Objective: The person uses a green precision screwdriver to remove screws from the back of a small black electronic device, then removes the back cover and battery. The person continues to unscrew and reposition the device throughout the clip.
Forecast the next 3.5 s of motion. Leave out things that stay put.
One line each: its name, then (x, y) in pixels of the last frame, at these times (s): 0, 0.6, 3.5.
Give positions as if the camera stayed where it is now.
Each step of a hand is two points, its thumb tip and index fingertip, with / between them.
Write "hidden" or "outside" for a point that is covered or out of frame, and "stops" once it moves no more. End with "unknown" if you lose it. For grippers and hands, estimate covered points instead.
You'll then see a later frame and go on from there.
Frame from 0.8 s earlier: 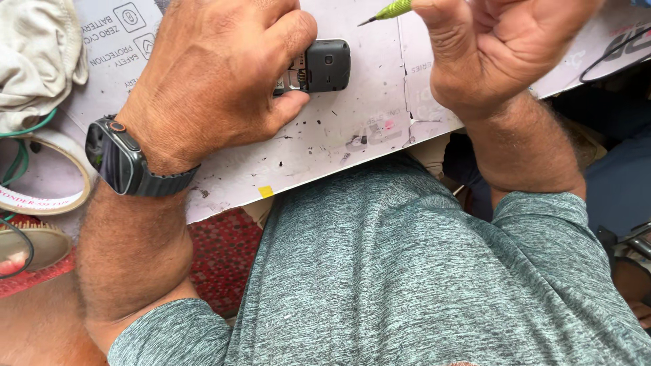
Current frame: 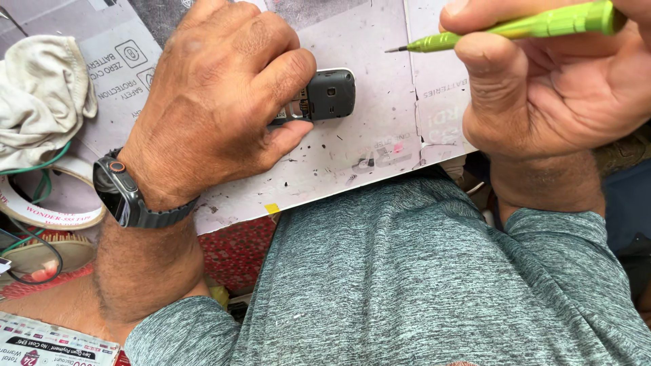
green precision screwdriver: (514, 29) (515, 44) (416, 19)
small black mobile phone: (308, 97) (309, 95) (323, 111)
left hand: (300, 129)/(303, 74) (301, 132)/(302, 79) (325, 132)/(315, 96)
right hand: (464, 60)/outside (467, 66)/outside (415, 6)/outside

